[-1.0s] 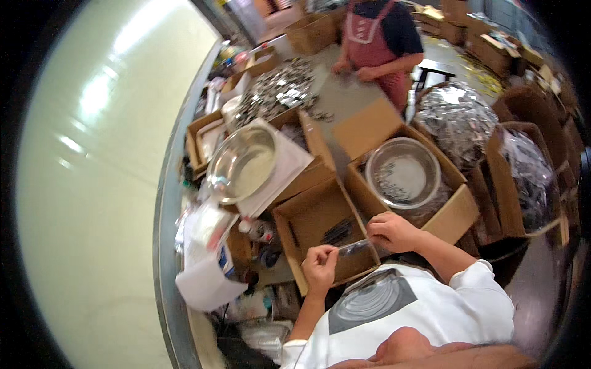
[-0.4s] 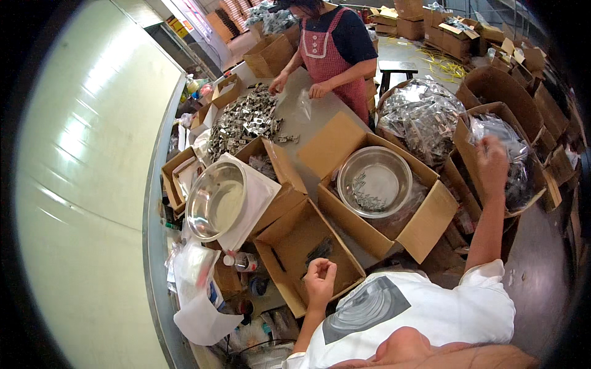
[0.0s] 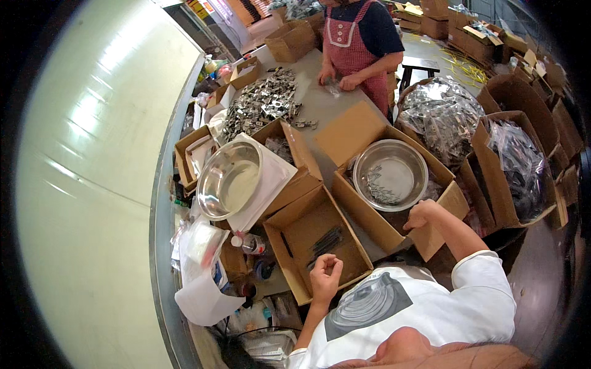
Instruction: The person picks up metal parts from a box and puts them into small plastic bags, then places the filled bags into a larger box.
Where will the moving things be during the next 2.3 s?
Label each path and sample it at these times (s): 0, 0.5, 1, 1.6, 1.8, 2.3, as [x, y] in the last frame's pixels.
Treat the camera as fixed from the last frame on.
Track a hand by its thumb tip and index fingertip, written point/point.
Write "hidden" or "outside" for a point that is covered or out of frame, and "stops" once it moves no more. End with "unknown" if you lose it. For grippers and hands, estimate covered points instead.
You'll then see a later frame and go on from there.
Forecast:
small empty clear plastic bag: hidden hidden [401, 217] [398, 221] [369, 242] [358, 241]
left hand: [339, 262]/[334, 257] [341, 265]/[337, 260] [352, 263]/[349, 258] [373, 259]/[363, 241] [375, 255]/[360, 235] [353, 253]/[346, 248]
right hand: [405, 227]/[413, 220] [411, 226]/[414, 220] [411, 209]/[418, 204] [389, 202]/[392, 208] [370, 208]/[366, 214] [366, 206]/[360, 214]

